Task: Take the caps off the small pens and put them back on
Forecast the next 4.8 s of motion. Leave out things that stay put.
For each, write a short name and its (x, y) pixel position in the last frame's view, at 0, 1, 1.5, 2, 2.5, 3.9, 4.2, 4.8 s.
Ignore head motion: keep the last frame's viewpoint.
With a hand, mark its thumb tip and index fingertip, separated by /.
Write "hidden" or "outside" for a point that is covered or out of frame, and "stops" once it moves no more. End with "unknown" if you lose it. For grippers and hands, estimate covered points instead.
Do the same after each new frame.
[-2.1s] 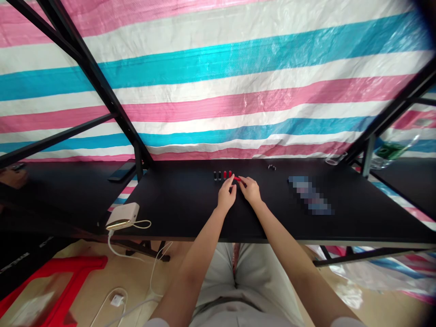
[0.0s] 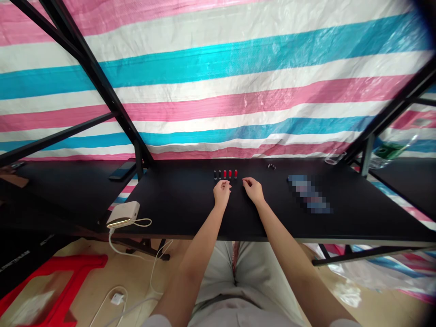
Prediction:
red pen cap: (236, 173) (236, 173) (236, 173) (237, 173) (235, 176) (232, 183) (243, 175) (248, 165)
right hand: (245, 181)/(242, 180) (242, 183)/(240, 181) (233, 186)/(232, 178) (235, 184)/(234, 178) (242, 180)/(240, 178) (235, 187)/(232, 184) (242, 177)/(243, 176) (248, 168)/(249, 168)

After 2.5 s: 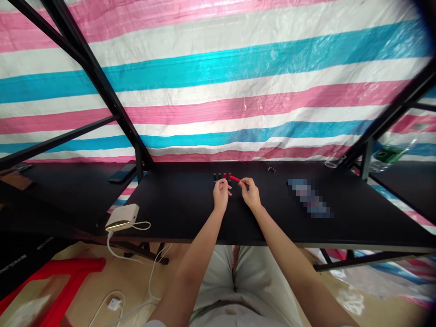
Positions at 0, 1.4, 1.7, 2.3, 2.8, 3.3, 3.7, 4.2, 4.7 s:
red pen cap: (235, 179) (232, 187) (243, 178) (248, 168) stops
small clear pen body: (241, 183) (236, 188) hidden hidden hidden hidden (250, 167) stops
left hand: (226, 182)/(227, 180) (230, 184)/(232, 186) (231, 184)/(232, 185) (234, 185)/(234, 187) (235, 186)/(235, 188) (235, 186)/(236, 188) (235, 187)/(236, 188) (235, 188)/(236, 188) (235, 185)/(229, 170)
right hand: (242, 183)/(240, 181) (235, 190)/(232, 187) (242, 180)/(243, 179) (248, 171)/(249, 171) (247, 171)/(249, 171) (247, 172)/(248, 171) (249, 173)/(248, 171) (249, 174)/(253, 168) (250, 180)/(250, 177)

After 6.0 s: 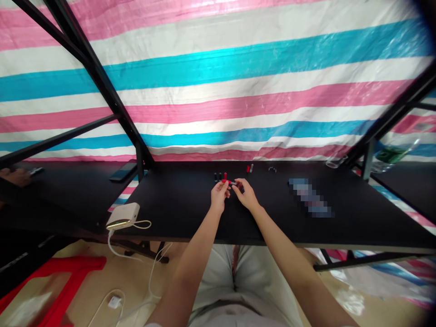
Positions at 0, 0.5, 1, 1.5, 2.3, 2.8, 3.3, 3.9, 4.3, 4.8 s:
red pen cap: (227, 182) (217, 182) (230, 187) (245, 176) (247, 171) stops
small clear pen body: (234, 183) (230, 183) (234, 187) hidden hidden (252, 172) stops
red pen cap: (225, 175) (225, 175) (225, 175) (225, 175) (225, 175) (225, 175) (225, 175) (226, 175) (232, 181) (232, 181)
small clear pen body: (225, 180) (225, 180) (225, 180) (225, 180) (225, 180) (225, 180) (225, 180) (232, 181) (238, 182) (238, 182)
left hand: (228, 183)/(229, 183) (220, 181)/(221, 184) (229, 188)/(233, 187) (231, 189)/(234, 186) (233, 192)/(236, 190) (233, 192)/(236, 190) (232, 191)/(235, 187) (229, 179)/(228, 172) (230, 182)/(230, 180) (229, 182)/(230, 181)
right hand: (235, 187)/(234, 181) (235, 187)/(233, 185) (234, 188)/(231, 186) (244, 179)/(244, 179) (248, 175)/(249, 174) (250, 176)/(251, 175) (252, 177)/(253, 174) (246, 181)/(244, 179) (241, 182)/(238, 184) (240, 183)/(239, 180)

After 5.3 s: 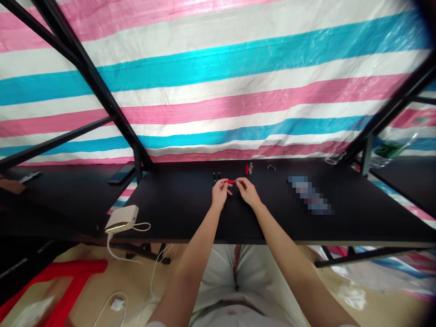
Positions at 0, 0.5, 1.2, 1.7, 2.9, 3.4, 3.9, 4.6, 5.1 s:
red pen cap: (230, 182) (229, 181) (227, 185) (232, 185) (248, 175) stops
small clear pen body: (236, 183) (236, 182) (232, 182) (236, 187) (252, 175) stops
black pen cap: (219, 174) (219, 174) (219, 174) (219, 174) (219, 174) (219, 174) (220, 176) (228, 182) (230, 182)
small clear pen body: (219, 180) (219, 180) (219, 180) (219, 180) (219, 180) (219, 180) (225, 180) (234, 181) (236, 182)
left hand: (228, 183)/(228, 180) (226, 182)/(226, 181) (231, 183)/(229, 185) (231, 183)/(230, 186) (233, 187)/(233, 189) (233, 187)/(234, 189) (226, 183)/(219, 171) (226, 178)/(227, 177) (229, 183)/(229, 182)
right hand: (238, 183)/(236, 181) (239, 183)/(237, 181) (234, 187)/(233, 186) (234, 189)/(231, 188) (249, 178)/(250, 177) (250, 177)/(251, 176) (244, 181)/(242, 180) (240, 183)/(237, 181) (239, 183)/(238, 183)

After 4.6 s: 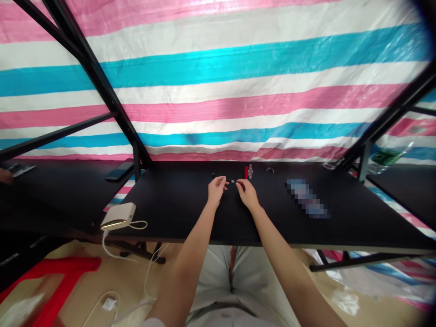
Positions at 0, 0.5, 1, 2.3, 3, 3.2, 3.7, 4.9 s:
black pen cap: (227, 183) (229, 183) (229, 183) (227, 186) (225, 186) (224, 186) (232, 185) (246, 178)
small clear pen body: (233, 182) (235, 183) (235, 184) (232, 186) (232, 186) (242, 180) (251, 181) (252, 178)
left hand: (225, 179)/(226, 178) (228, 184)/(228, 182) (227, 184)/(227, 182) (229, 186)/(226, 185) (228, 184)/(225, 185) (227, 184)/(224, 185) (235, 189)/(232, 188) (247, 181)/(245, 180)
right hand: (239, 184)/(236, 182) (238, 184)/(236, 184) (237, 186)/(234, 186) (233, 189)/(230, 187) (236, 189)/(235, 188) (244, 186)/(245, 185) (251, 182)/(251, 182) (251, 181)/(252, 181)

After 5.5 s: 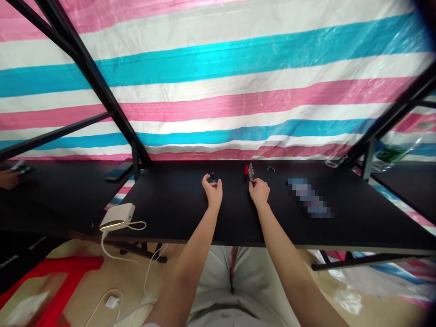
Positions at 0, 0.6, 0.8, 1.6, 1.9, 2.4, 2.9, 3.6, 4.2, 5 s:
black pen cap: (213, 175) (219, 178) (220, 180) (222, 183) (222, 184) (222, 184) (231, 186) (246, 183) (245, 182) (227, 182)
small clear pen body: (213, 180) (223, 180) (227, 183) (229, 183) (228, 183) (228, 187) (252, 182) (252, 182) (251, 182) (237, 179)
left hand: (219, 181)/(209, 175) (223, 181)/(221, 180) (226, 182)/(224, 183) (223, 180)/(221, 182) (221, 180)/(220, 182) (220, 180)/(219, 181) (234, 185)/(231, 184) (247, 184)/(246, 184) (246, 183)/(247, 180) (229, 183)/(227, 181)
right hand: (251, 183)/(252, 183) (235, 186)/(233, 183) (233, 186)/(230, 185) (234, 186)/(231, 185) (232, 188)/(231, 184) (233, 191)/(233, 191) (252, 184)/(252, 184) (252, 184)/(253, 184) (252, 183)/(253, 183) (241, 184)/(240, 182)

